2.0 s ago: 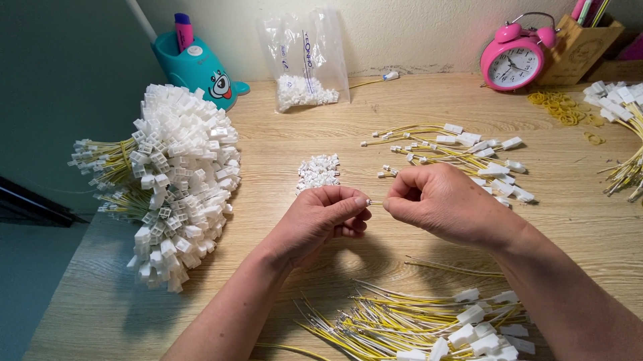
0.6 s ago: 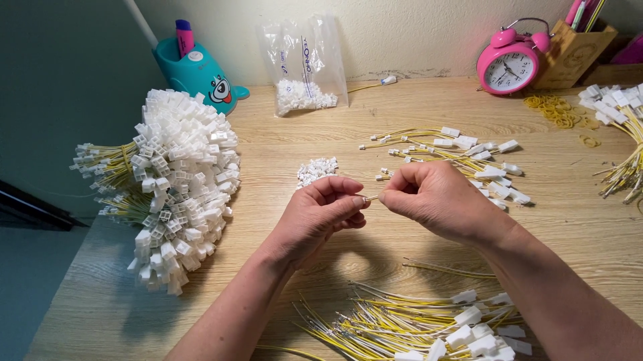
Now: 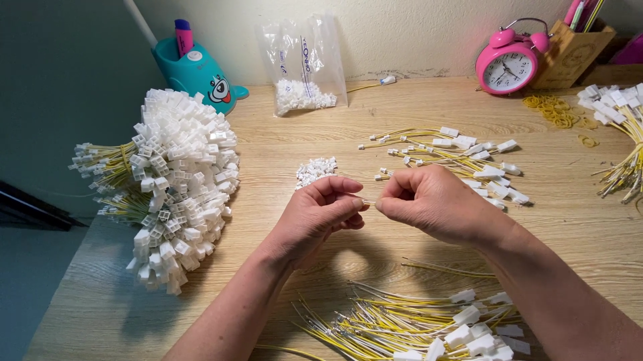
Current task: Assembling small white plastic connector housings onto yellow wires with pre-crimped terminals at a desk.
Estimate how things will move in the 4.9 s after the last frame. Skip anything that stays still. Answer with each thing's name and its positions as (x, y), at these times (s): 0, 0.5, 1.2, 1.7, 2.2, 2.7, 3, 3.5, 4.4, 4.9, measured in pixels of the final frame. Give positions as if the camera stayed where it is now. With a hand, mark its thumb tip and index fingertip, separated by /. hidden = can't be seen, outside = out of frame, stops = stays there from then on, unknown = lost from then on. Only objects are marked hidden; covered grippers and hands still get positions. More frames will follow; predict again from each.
yellow and white wire with white plug: (376, 204) (374, 205) (401, 208) (407, 199) (407, 199) (411, 197) (406, 196) (431, 159) (429, 171) (429, 171)
small white connector housing: (361, 202) (361, 203) (359, 201) (353, 195) (350, 194) (351, 195) (349, 194) (385, 140) (400, 132) (400, 132)
yellow and white wire with white plug: (457, 270) (457, 270) (457, 270) (457, 270) (457, 270) (457, 270) (457, 270) (457, 270) (470, 266) (459, 244)
left hand: (362, 203)/(359, 188) (363, 206)/(360, 191) (355, 203)/(352, 183) (349, 199)/(348, 180) (346, 199)/(343, 180) (348, 200)/(343, 178) (345, 201)/(338, 174) (355, 200)/(348, 177) (362, 205)/(362, 188) (361, 201)/(365, 193)
right hand: (380, 209)/(383, 213) (378, 207)/(382, 212) (424, 219)/(423, 222) (453, 203)/(448, 197) (458, 206)/(450, 194) (450, 204)/(453, 167) (447, 204)/(449, 169) (461, 179)/(464, 161) (499, 270)/(503, 267) (516, 254)/(510, 250)

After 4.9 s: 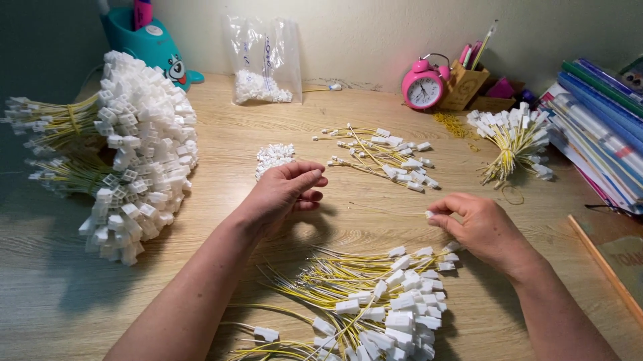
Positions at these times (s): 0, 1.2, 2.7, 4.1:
yellow and white wire with white plug: (394, 214) (356, 173) (352, 175) (330, 174)
left hand: (322, 174)/(323, 170) (306, 163)/(308, 168) (305, 163)/(307, 169) (311, 163)/(314, 173)
right hand: (433, 217)/(429, 215) (389, 180)/(391, 175) (385, 183)/(385, 179) (327, 175)/(327, 176)

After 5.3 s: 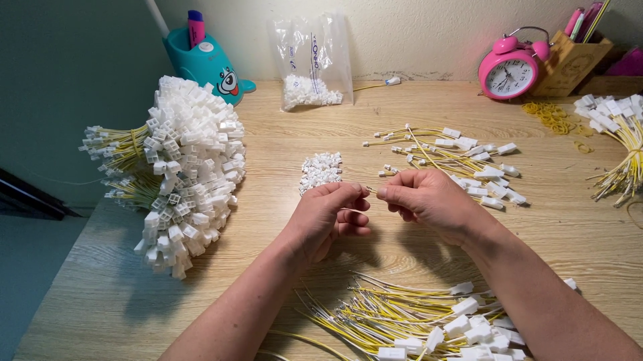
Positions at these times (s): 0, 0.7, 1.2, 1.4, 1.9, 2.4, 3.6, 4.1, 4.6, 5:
right hand: (380, 194)/(382, 196) (376, 198)/(380, 198) (381, 199)/(382, 196) (381, 195)/(383, 194) (385, 190)/(384, 198) (386, 187)/(385, 202) (387, 183)/(388, 194) (385, 182)/(387, 197) (388, 190)/(389, 204) (381, 192)/(382, 201)

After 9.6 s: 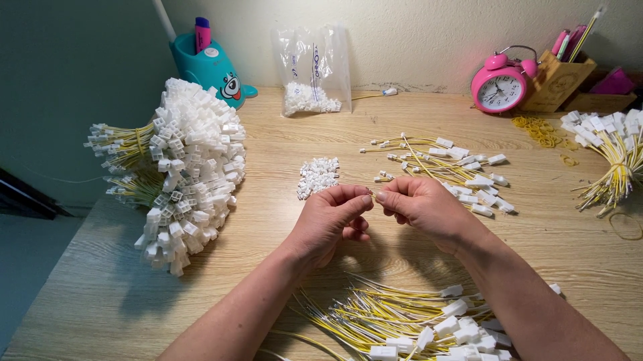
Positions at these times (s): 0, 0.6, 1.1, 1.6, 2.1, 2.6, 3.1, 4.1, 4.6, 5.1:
left hand: (372, 198)/(369, 196) (372, 196)/(367, 198) (375, 198)/(371, 198) (371, 197)/(367, 198) (370, 197)/(367, 201) (377, 199)/(371, 198) (343, 179)/(340, 175) (334, 193)/(332, 197) (351, 183)/(353, 175) (356, 184)/(363, 183)

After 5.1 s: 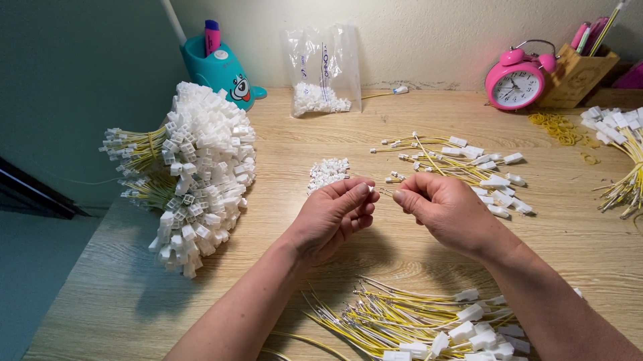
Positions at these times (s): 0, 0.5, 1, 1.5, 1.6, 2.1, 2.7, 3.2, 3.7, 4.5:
small white connector housing: (371, 189) (372, 191) (374, 193) (377, 192) (377, 192) (379, 195) (379, 196) (381, 199) stops
left hand: (367, 186)/(374, 184) (367, 187)/(374, 185) (372, 196)/(376, 185) (371, 191)/(377, 184) (371, 191)/(376, 186) (373, 192)/(377, 187) (374, 194)/(379, 187) (376, 197)/(374, 184) stops
right hand: (398, 193)/(397, 203) (398, 197)/(398, 206) (394, 199)/(394, 210) (398, 198)/(398, 207) (399, 199)/(399, 208) (400, 198)/(400, 206) (398, 201)/(401, 209) (398, 204)/(403, 212) stops

